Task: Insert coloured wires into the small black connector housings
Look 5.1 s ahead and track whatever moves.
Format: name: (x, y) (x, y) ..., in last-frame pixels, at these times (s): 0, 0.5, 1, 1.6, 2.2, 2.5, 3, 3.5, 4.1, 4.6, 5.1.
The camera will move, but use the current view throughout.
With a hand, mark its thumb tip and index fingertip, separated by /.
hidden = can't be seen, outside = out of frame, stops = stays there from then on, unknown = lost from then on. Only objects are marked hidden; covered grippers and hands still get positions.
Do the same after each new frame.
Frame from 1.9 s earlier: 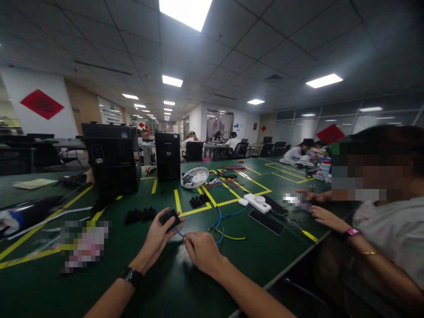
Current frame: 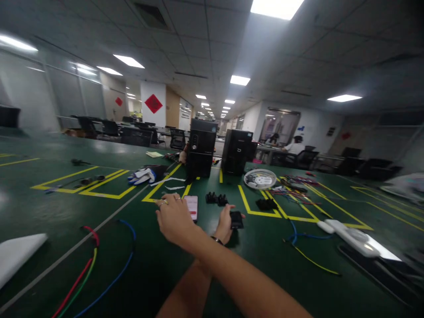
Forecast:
black connector housing: (236, 219) (241, 219) (236, 202) stops
black connector housing: (209, 198) (209, 198) (214, 198) (218, 200) (214, 200) stops
black connector housing: (262, 205) (262, 205) (262, 205) (262, 205) (265, 203) (258, 211) (247, 248) (252, 262) (230, 219) (224, 214) (223, 211)
blue wire: (291, 240) (291, 240) (291, 240) (291, 240) (292, 242) (292, 244) (292, 246) (300, 244) (261, 214) (240, 222) (238, 227)
left hand: (233, 205)/(238, 206) (236, 204)/(241, 210) (220, 204)/(220, 193) (223, 205)/(225, 196) (234, 195)/(233, 187) (245, 204)/(241, 204) (242, 222)/(236, 214) (269, 283)/(276, 260) (231, 210)/(236, 209) (220, 205)/(223, 203) (234, 212)/(223, 202)
right hand: (162, 213)/(162, 205) (244, 226)/(238, 211) (237, 205)/(235, 197) (236, 204)/(233, 196) (259, 204)/(260, 200) (259, 211)/(258, 209) (297, 242)/(293, 239) (312, 252)/(304, 246) (268, 218)/(264, 217) (241, 221)/(238, 223) (240, 227)/(236, 228)

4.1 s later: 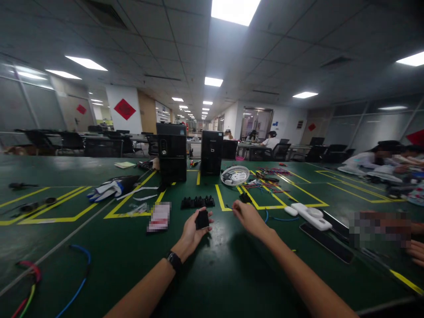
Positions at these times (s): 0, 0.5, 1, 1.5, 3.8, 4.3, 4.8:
black connector housing: (202, 220) (195, 216) (194, 213) (195, 214) (191, 226) (223, 203) (219, 201)
blue wire: (231, 209) (211, 221) (209, 226) (207, 228) (62, 276) stops
left hand: (199, 211)/(205, 209) (188, 208)/(192, 205) (201, 212)/(192, 204) (200, 216)/(196, 204) unknown
right hand: (235, 212)/(232, 212) (208, 220)/(205, 222) (208, 226)/(205, 228) (206, 229)/(201, 227) (184, 236)/(180, 217) (227, 208)/(220, 197) (222, 206)/(216, 194)

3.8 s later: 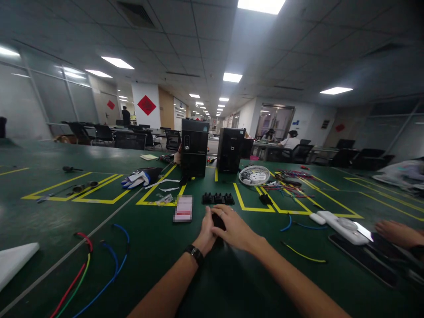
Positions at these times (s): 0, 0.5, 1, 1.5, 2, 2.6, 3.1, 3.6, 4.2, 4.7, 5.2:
black connector housing: (218, 222) (243, 201) (239, 199) (243, 196) (243, 196) (242, 197) (238, 198) stops
black connector housing: (265, 200) (265, 200) (265, 200) (262, 197) (251, 201) (230, 228) (231, 228) (231, 228) (230, 223) (208, 210) (217, 213)
blue wire: (289, 224) (289, 224) (289, 224) (289, 224) (289, 224) (289, 224) (289, 224) (289, 224) (290, 217) (220, 218) (229, 216)
right hand: (212, 230)/(207, 211) (248, 207)/(240, 195) (242, 204)/(236, 191) (257, 199)/(258, 190) (249, 208)/(246, 197) (247, 198)/(241, 192) (239, 196)/(240, 193) (237, 197)/(238, 193) (289, 215)/(290, 216) (221, 220)/(220, 224) (230, 218)/(233, 221)

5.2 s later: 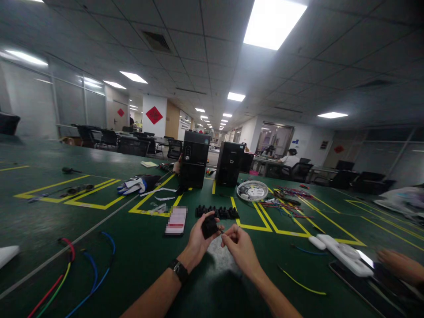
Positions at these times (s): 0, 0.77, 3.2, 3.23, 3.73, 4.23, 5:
black connector housing: (223, 213) (223, 213) (223, 213) (223, 213) (223, 213) (223, 213) (236, 214)
black connector housing: (199, 211) (199, 211) (199, 211) (199, 211) (199, 211) (199, 211) (217, 213)
black connector housing: (207, 210) (207, 210) (207, 210) (207, 210) (207, 210) (207, 210) (222, 213)
black connector housing: (214, 211) (214, 211) (214, 211) (214, 211) (214, 211) (214, 211) (228, 213)
black connector housing: (233, 214) (233, 214) (233, 214) (233, 214) (233, 214) (233, 214) (244, 215)
black connector housing: (210, 227) (214, 229) (210, 238) (214, 238) (250, 219) (242, 213) (252, 216)
blue wire: (222, 231) (224, 237) (116, 252) stops
right hand: (223, 234)/(226, 238) (224, 240)/(218, 230) (197, 239)/(196, 219) (204, 245)/(202, 222) (250, 223)/(248, 213) (242, 218)/(239, 207) (254, 222)/(250, 214)

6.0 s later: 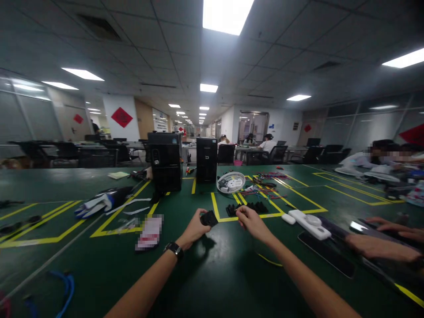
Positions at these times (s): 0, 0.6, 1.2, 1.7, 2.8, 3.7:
black connector housing: hidden (184, 228) (185, 228) (186, 231) (191, 231) (192, 237)
thin blue wire: (237, 212) (195, 234) (201, 230) stops
right hand: (237, 213)/(237, 217) (191, 232)/(197, 233) (197, 229)/(203, 232) (198, 227)/(203, 233) (202, 227)/(207, 235) (199, 229)/(203, 235)

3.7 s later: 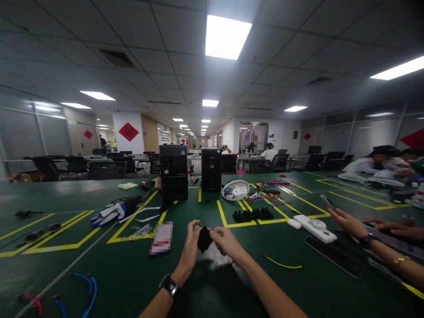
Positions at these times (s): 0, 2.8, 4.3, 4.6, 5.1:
black connector housing: (204, 238) (184, 226) stops
black connector housing: (238, 217) hidden (203, 240) stops
thin blue wire: (211, 231) (118, 274) stops
left hand: (200, 228)/(201, 224) (209, 233)/(212, 229) (196, 229)/(200, 225) (197, 229)/(203, 223) (198, 231)/(203, 224)

